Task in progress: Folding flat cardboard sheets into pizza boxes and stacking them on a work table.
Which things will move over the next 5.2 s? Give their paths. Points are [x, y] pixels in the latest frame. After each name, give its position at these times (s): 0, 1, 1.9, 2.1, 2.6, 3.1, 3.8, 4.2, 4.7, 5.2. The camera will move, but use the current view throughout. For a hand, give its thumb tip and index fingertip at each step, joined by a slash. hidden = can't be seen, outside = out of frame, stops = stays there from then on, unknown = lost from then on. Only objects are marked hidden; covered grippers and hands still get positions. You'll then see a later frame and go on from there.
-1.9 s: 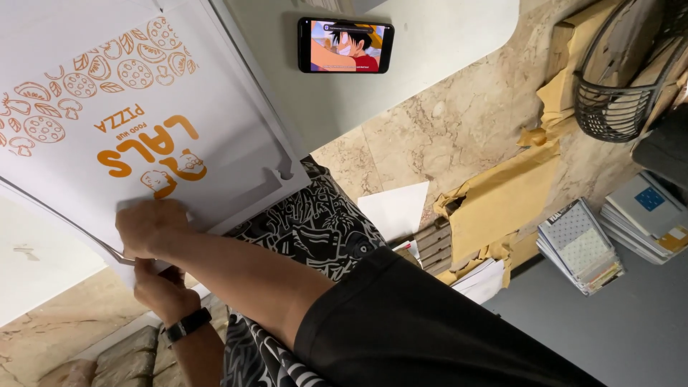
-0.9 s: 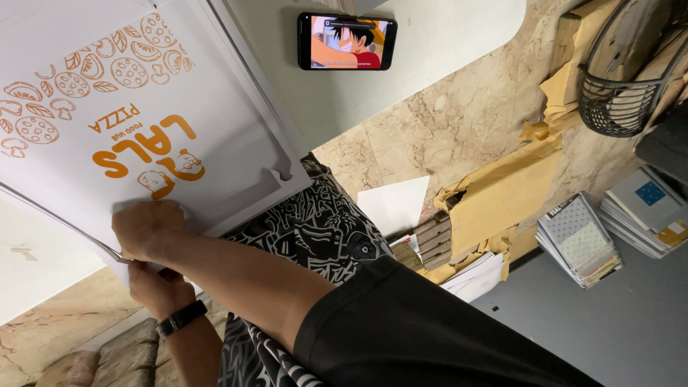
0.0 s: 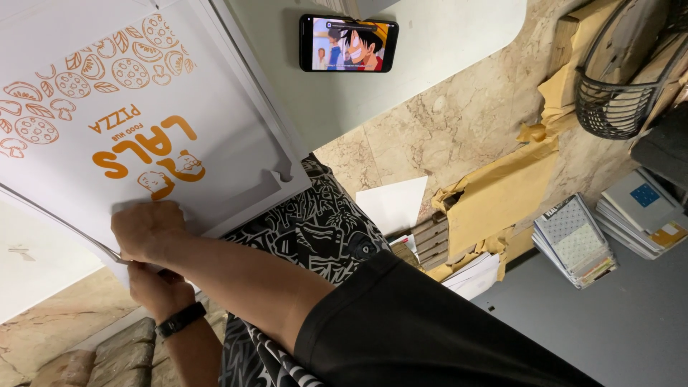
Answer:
white cardboard offcut frame: [126, 111] [145, 127] [141, 146] [148, 131] [151, 132] [148, 132] [137, 142] [148, 130] [138, 139] [141, 131]
left hand: [144, 261]/[148, 270] [134, 281]/[137, 289] outside outside outside outside outside outside outside outside
right hand: [132, 254]/[139, 248] [103, 271]/[119, 266] [283, 207]/[267, 183] [289, 200]/[276, 179] [293, 198]/[283, 180] [293, 196]/[285, 180] [293, 197]/[285, 178] stops

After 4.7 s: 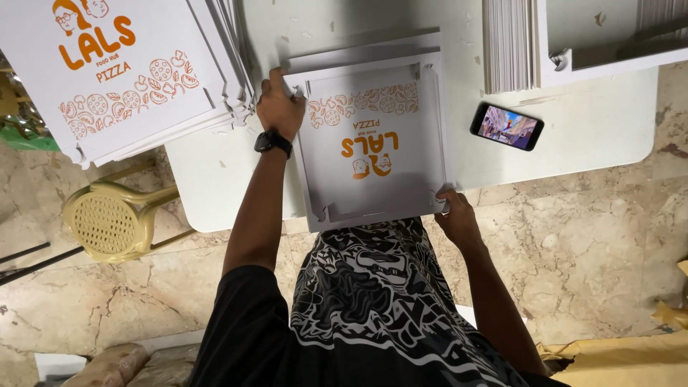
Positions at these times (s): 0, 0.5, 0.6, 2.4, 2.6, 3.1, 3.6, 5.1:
white cardboard offcut frame: [369, 142] [369, 141] [371, 141] outside outside outside [662, 110] [662, 110]
right hand: [438, 215]/[438, 197] [440, 213]/[440, 192] [443, 215]/[442, 191] outside outside outside [681, 104]/outside [505, 158]/[522, 118]

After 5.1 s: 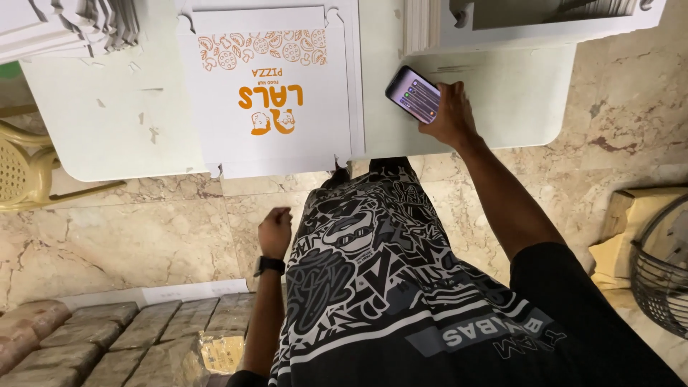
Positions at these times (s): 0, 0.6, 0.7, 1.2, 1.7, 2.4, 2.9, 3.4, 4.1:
black smartphone: [417, 97] [391, 181] [391, 188] [372, 217] [360, 218] [365, 217] [367, 233] [395, 228] [395, 223]
left hand: [290, 212]/[292, 208] [359, 189]/[367, 168] [357, 199]/[365, 178] [343, 225]/[351, 196] [361, 234]/[337, 188] [349, 233]/[339, 187] [352, 206]/[348, 201] [348, 239]/[353, 196] [359, 252]/[349, 199]
right hand: [418, 127]/[437, 86] [414, 192]/[415, 169] [421, 197]/[419, 180] [407, 247]/[401, 195] [388, 276]/[390, 199] [391, 275]/[393, 203] [375, 271]/[371, 216] [397, 276]/[393, 214] [396, 283]/[398, 218]

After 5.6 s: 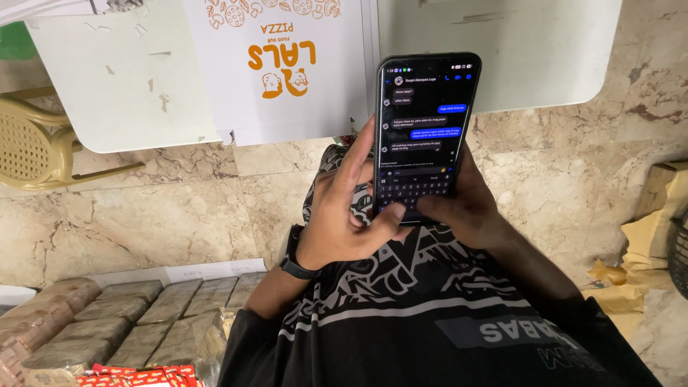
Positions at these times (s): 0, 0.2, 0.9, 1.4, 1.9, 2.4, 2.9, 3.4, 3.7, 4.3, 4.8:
left hand: [403, 201]/[366, 123] [395, 202]/[368, 121] [399, 204]/[371, 126] [402, 210]/[371, 130] [398, 209]/[374, 128] [395, 212]/[367, 133] [394, 208]/[362, 127] [384, 203]/[359, 126] [392, 201]/[363, 124] [395, 209]/[364, 129] [394, 207]/[365, 126]
right hand: [415, 203]/[425, 137] [406, 215]/[420, 144] [426, 216]/[429, 136] [429, 206]/[425, 140] [418, 199]/[425, 145] [430, 208]/[423, 141] [400, 222]/[419, 143] [417, 214]/[421, 141] [416, 213]/[422, 142] [429, 217]/[422, 144] [409, 207]/[418, 146]

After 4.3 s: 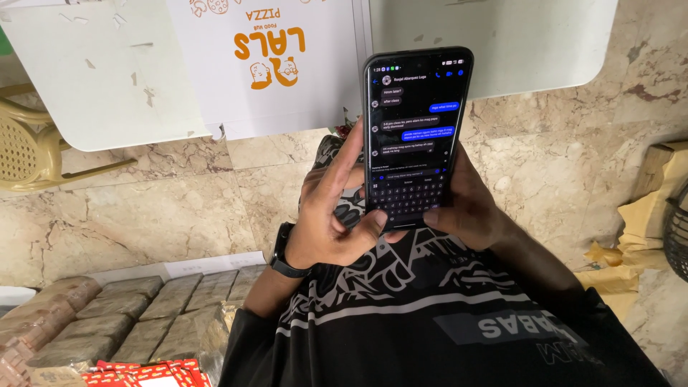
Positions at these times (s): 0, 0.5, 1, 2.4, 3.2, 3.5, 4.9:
right hand: [426, 214]/[417, 138] [405, 204]/[413, 141] [422, 205]/[419, 138] [409, 209]/[417, 139] [407, 213]/[419, 136] [424, 202]/[422, 125] [424, 199]/[419, 119]

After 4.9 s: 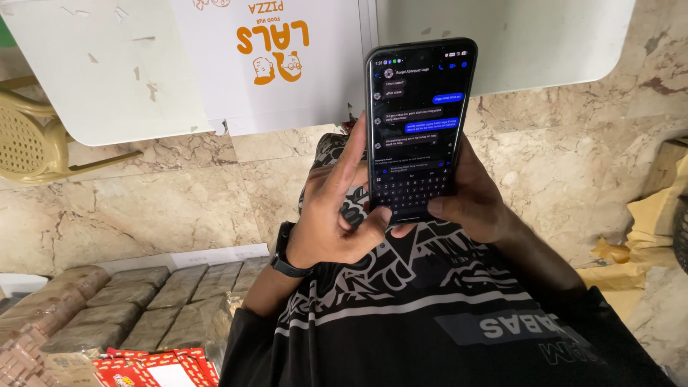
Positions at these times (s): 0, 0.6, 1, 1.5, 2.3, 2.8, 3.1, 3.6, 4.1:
black smartphone: [418, 131] [413, 128] [420, 132] [432, 141] [425, 140] [427, 141] [423, 142] [426, 144] [430, 146]
left hand: [392, 202]/[358, 119] [386, 202]/[348, 121] [392, 203]/[358, 120] [400, 211]/[371, 131] [396, 210]/[360, 134] [391, 209]/[362, 132] [390, 208]/[359, 132] [394, 213]/[362, 136] [396, 213]/[369, 136]
right hand: [427, 204]/[424, 123] [420, 202]/[419, 119] [425, 206]/[423, 126] [433, 215]/[432, 135] [446, 202]/[430, 131] [448, 202]/[432, 134] [442, 203]/[427, 131] [450, 189]/[430, 135] [429, 217]/[433, 146]

